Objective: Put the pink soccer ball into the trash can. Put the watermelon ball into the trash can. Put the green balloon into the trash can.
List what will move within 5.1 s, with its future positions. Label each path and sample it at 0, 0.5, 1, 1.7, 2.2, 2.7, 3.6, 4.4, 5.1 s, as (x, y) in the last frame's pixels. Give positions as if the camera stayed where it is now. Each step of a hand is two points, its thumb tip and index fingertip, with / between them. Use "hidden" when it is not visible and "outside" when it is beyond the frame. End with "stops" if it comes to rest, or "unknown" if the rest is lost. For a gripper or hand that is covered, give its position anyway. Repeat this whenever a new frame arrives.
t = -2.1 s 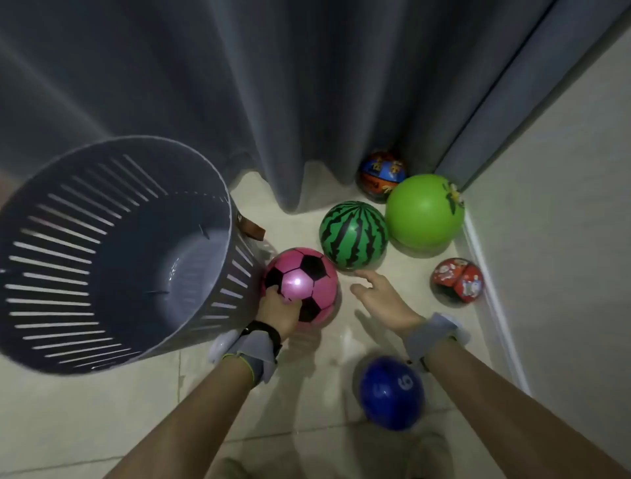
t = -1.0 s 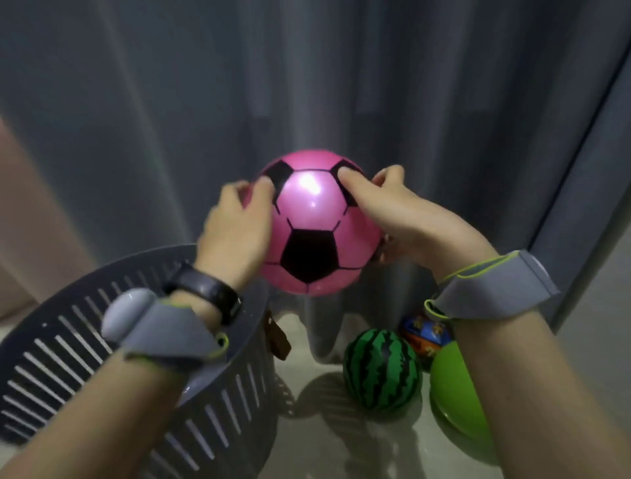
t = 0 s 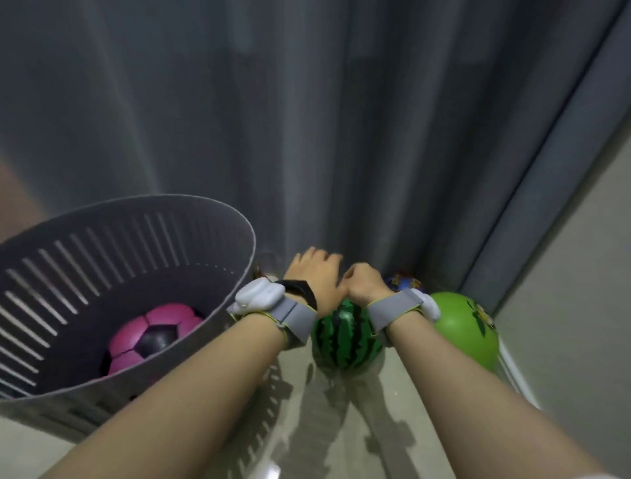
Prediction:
watermelon-striped ball: (347, 337) (351, 326) (354, 318) (160, 177) (189, 306) stops
green balloon: (459, 332) (459, 332) (459, 332) (459, 332) (459, 332) (447, 337) (371, 330) (170, 170) (85, 307)

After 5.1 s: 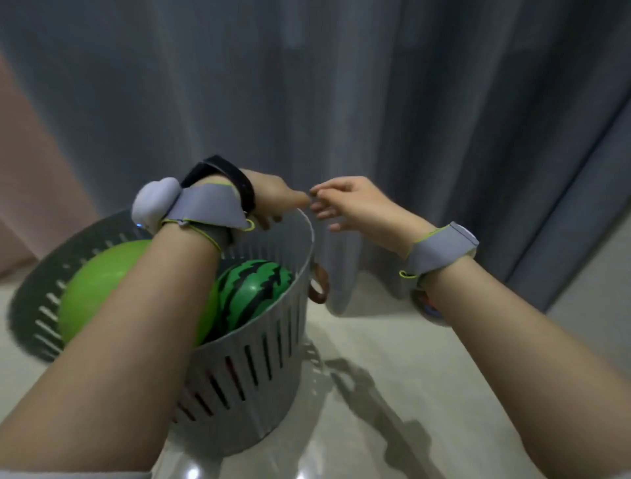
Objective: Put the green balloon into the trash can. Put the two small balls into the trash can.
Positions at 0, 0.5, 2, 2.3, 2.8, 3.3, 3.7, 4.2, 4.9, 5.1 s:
small orange and blue basketball: (430, 308) (446, 288) (432, 156) (442, 253) stops
small red and green cartoon ball: (576, 440) (576, 440) (576, 440) (576, 440) (576, 440) (585, 454) (540, 245) (462, 192) (350, 270) (350, 270)
gray slotted trash can: (202, 336) (232, 298) (303, 272) (300, 274) (348, 284) (382, 289) (383, 287) (381, 287) (382, 296) (382, 296)
left hand: (310, 197)/(290, 209) (319, 239)/(323, 230) (392, 260)/(372, 259) (391, 262)/(373, 257) (425, 288)/(403, 282) (451, 304)/(426, 297) (447, 305)/(421, 298) (447, 298)/(433, 292) (466, 361)/(492, 356) (468, 426)/(487, 423)
right hand: (319, 191)/(307, 193) (422, 301)/(433, 298) (432, 156)/(452, 150) (392, 188)/(417, 174) (518, 411)/(522, 380) (546, 446)/(540, 396) (507, 244)/(535, 225) (436, 209)/(459, 151) (475, 267)/(473, 275) (469, 329)/(470, 336)

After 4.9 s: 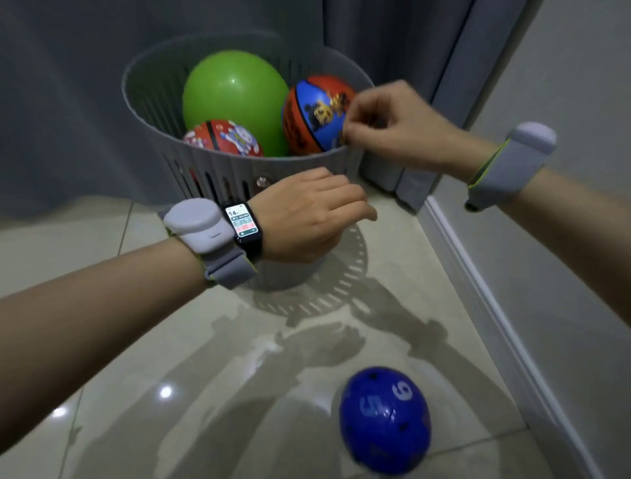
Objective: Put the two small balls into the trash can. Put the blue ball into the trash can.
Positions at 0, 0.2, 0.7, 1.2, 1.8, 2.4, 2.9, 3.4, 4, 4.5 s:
blue ball with numbers: (385, 420) (385, 420) (384, 420) (374, 321) (416, 58) (184, 39) (171, 45) stops
gray slotted trash can: (251, 163) (251, 163) (251, 163) (251, 163) (251, 163) (251, 163) (251, 163) (259, 168) (355, 166) (389, 146)
left hand: (339, 215)/(364, 207) (349, 274)/(366, 269) (361, 395)/(342, 415) (364, 284)/(364, 313) (395, 53)/(373, 98) (168, 23)/outside (71, 1)/(86, 11) (131, 79)/(155, 92) (270, 88)/(283, 85) (341, 85)/(342, 53)
right hand: (348, 119)/(349, 131) (343, 185)/(346, 194) (372, 354)/(392, 370) (368, 282)/(380, 301) outside/(403, 66) (234, 54)/(231, 22) (276, 35)/(275, 4) (353, 80)/(342, 94) (460, 89)/(463, 77) (495, 78)/(502, 55)

